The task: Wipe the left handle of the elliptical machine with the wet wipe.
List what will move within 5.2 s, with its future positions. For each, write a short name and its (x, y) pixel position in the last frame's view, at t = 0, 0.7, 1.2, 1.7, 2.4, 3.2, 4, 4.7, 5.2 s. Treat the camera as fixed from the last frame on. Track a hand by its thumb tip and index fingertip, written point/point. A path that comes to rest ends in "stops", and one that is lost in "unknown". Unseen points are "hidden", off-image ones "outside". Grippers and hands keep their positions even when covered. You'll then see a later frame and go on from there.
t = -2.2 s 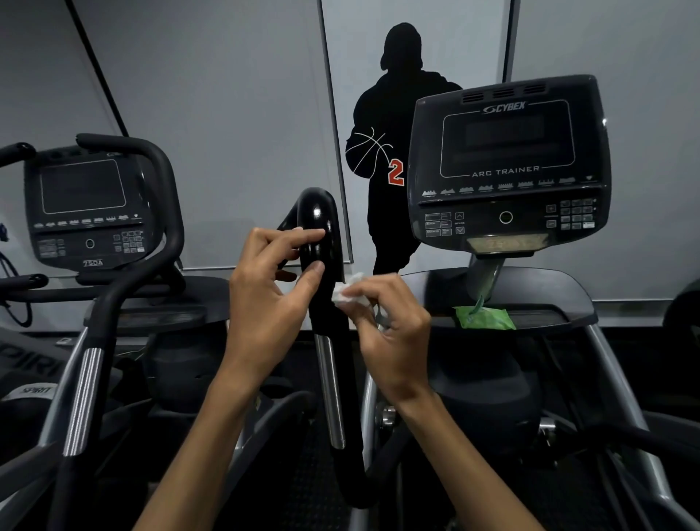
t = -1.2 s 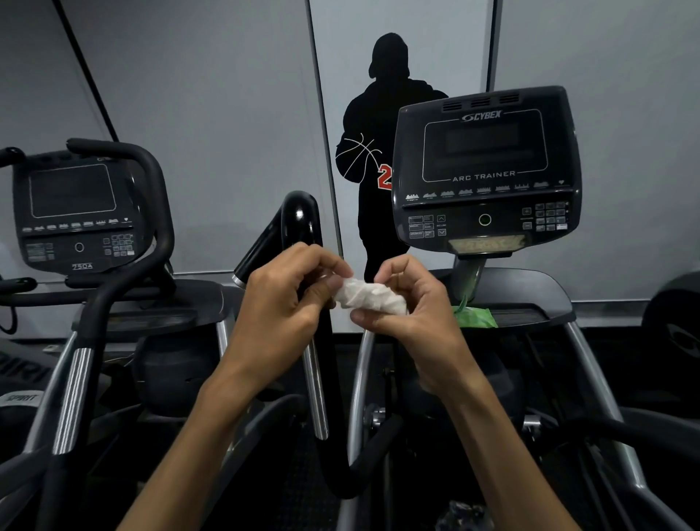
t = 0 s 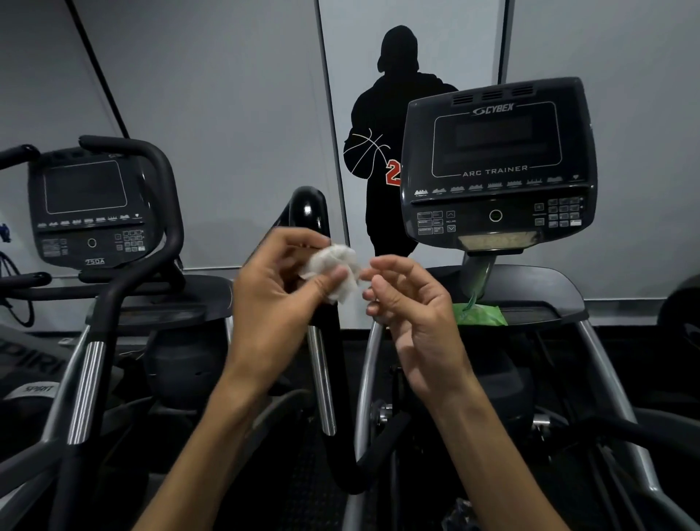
white wet wipe: (332, 270) (352, 278) (340, 272) (303, 291) (319, 261) (319, 235) (327, 297) (343, 287) (349, 266)
left hand: (347, 269)/(334, 244) (289, 274)/(308, 259) (295, 266)/(301, 244) (274, 285)/(290, 234) (283, 272)/(300, 227) (283, 245)/(293, 217) (280, 255)/(291, 228) (295, 259)/(300, 232) (299, 264)/(304, 236)
right hand: (371, 280)/(372, 266) (350, 281)/(357, 263) (335, 266)/(336, 256) (297, 287)/(297, 275) (309, 257)/(319, 245) (307, 232)/(315, 223) (318, 296)/(325, 286) (333, 281)/(330, 279) (342, 257)/(338, 257)

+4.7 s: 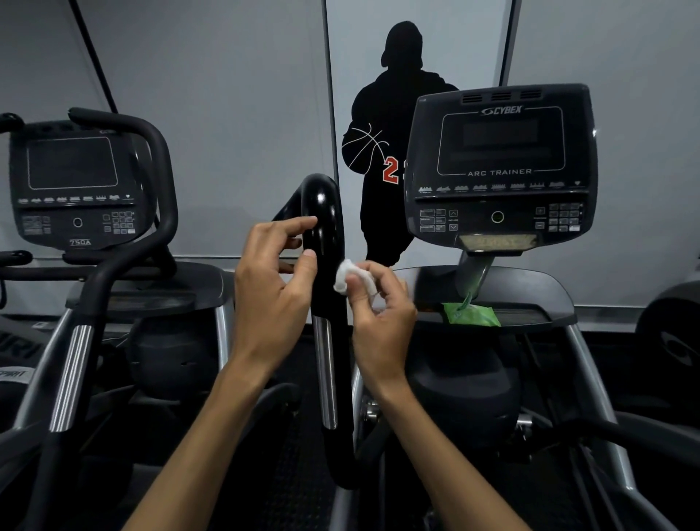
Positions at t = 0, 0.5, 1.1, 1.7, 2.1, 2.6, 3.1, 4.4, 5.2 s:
white wet wipe: (355, 279) (360, 258) (330, 275) (312, 270) (335, 271) (314, 236) (297, 259) (297, 263) (304, 276)
left hand: (308, 247)/(315, 219) (312, 253)/(319, 224) (334, 277)/(331, 252) (324, 274)/(318, 255) (313, 277)/(327, 259) (307, 235)/(315, 225) (306, 257)/(306, 247) (314, 267)/(312, 254) (311, 306)/(331, 276)
right hand: (346, 272)/(343, 270) (353, 249)/(350, 248) (326, 291)/(333, 273) (370, 287)/(378, 266) (363, 271)/(365, 255) (352, 258)/(354, 237) (347, 257)/(343, 227) (330, 267)/(338, 223) (330, 269)/(339, 223)

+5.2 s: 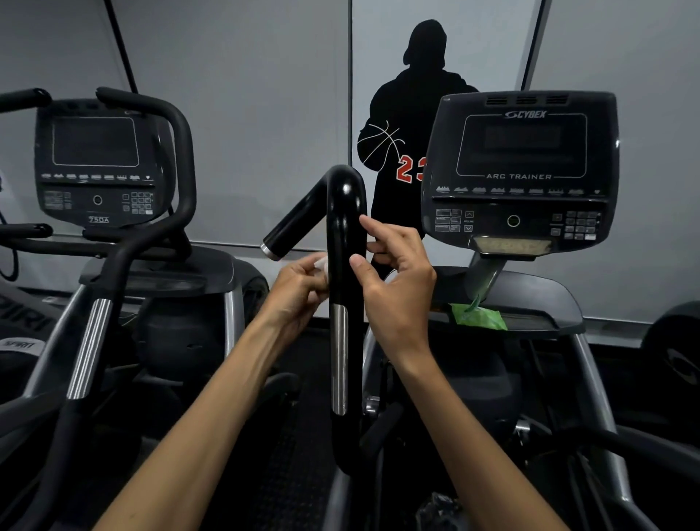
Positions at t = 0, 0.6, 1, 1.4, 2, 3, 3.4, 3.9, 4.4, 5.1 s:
white wet wipe: (323, 264) (322, 234) (320, 236) (317, 239) (311, 242) (371, 271) (379, 277) (369, 315) (379, 296) (366, 309)
left hand: (328, 294)/(350, 265) (338, 262)/(349, 233) (349, 257)/(357, 238) (354, 272)/(363, 265) (317, 236)/(310, 231) (323, 271)/(337, 250) (319, 273)/(334, 250) (328, 280)/(333, 263) (325, 285)/(330, 271) (318, 301)/(322, 288)
right hand: (351, 257)/(364, 213) (388, 236)/(382, 226) (393, 246)/(385, 240) (390, 252)/(381, 249) (378, 262)/(384, 253) (366, 271)/(360, 264) (371, 279)/(376, 271) (351, 315)/(362, 306) (370, 290)/(376, 281) (353, 311)/(363, 304)

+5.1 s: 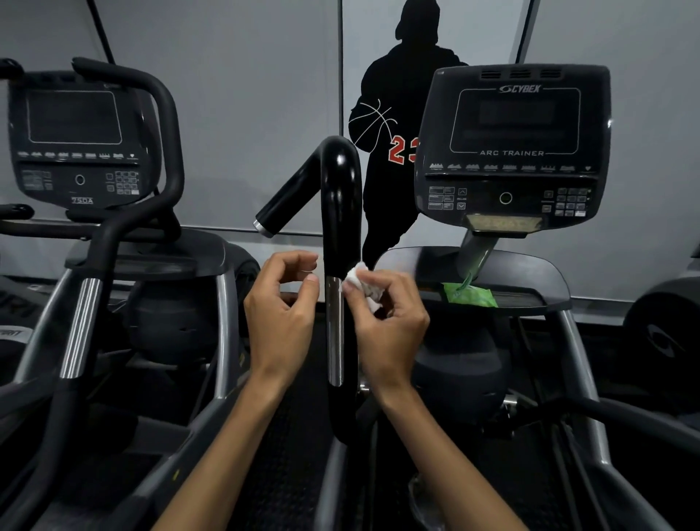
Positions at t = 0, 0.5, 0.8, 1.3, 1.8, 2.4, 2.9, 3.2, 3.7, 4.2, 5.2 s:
white wet wipe: (362, 281) (352, 288) (331, 288) (324, 280) (332, 285) (328, 266) (326, 281) (320, 288) (331, 271) (323, 289) hidden
left hand: (314, 273)/(318, 260) (328, 288)/(337, 274) (337, 289)/(331, 270) (330, 275)/(327, 268) (333, 284)/(327, 272) (329, 268)/(322, 256) (322, 286)/(321, 275) (316, 295)/(316, 282) (325, 278)/(322, 266) (324, 291)/(327, 281) (337, 296)/(347, 281)
right hand: (349, 284)/(358, 276) (345, 288)/(354, 274) (356, 320)/(364, 281) (381, 303)/(391, 279) (373, 298)/(377, 282) (368, 288)/(367, 274) (369, 286)/(367, 271) (367, 288)/(364, 272) (358, 283)/(357, 268) (362, 266)/(363, 249) (375, 274)/(372, 266)

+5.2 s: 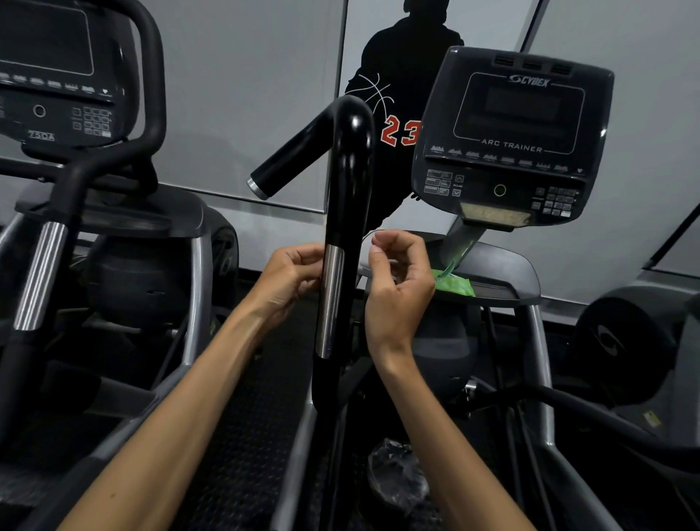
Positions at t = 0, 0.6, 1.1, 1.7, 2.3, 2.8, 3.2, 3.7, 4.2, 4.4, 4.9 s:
white wet wipe: hidden hidden (325, 240) (342, 239) (334, 242) (347, 253) (337, 258) (327, 253) (341, 258) (324, 260) (327, 256)
left hand: (332, 267)/(344, 253) (326, 263)/(337, 252) (330, 249)/(324, 231) (338, 249)/(339, 236) (331, 247)/(330, 234) (346, 267)/(352, 255) (333, 271)/(333, 253) (326, 257)/(321, 241) (341, 273)/(343, 256) (321, 268)/(317, 251) (317, 268)/(324, 250)
right hand: (378, 248)/(376, 239) (373, 249)/(371, 240) (362, 249)/(362, 237) (370, 257)/(368, 236) (385, 258)/(383, 241) (374, 263)/(373, 248) (380, 263)/(379, 250) (372, 262)/(366, 245) (370, 264)/(366, 250) stops

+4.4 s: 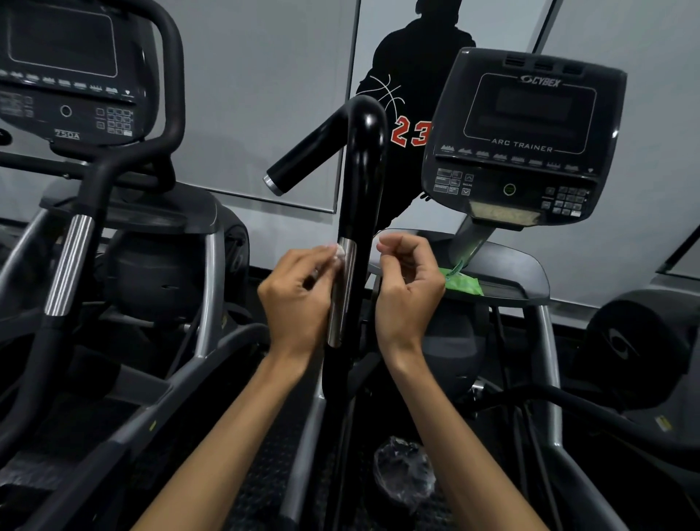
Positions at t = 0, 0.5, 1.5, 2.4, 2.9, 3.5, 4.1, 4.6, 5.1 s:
white wet wipe: (337, 252) (340, 248) (331, 258) (341, 289) (336, 297) (343, 288) (338, 281) (341, 294) (334, 281)
left hand: (334, 260)/(331, 243) (330, 260)/(337, 242) (328, 265)/(333, 256) (336, 307)/(345, 290) (333, 311)/(341, 295) (334, 301)/(348, 288) (333, 300)/(344, 283) (336, 317)/(345, 296) (334, 291)/(337, 281)
right hand: (387, 258)/(381, 245) (385, 259)/(378, 247) (376, 258)/(376, 241) (378, 282)/(368, 240) (381, 297)/(372, 252) (372, 309)/(367, 264) (370, 308)/(366, 266) (370, 306)/(364, 264) (369, 302)/(365, 263)

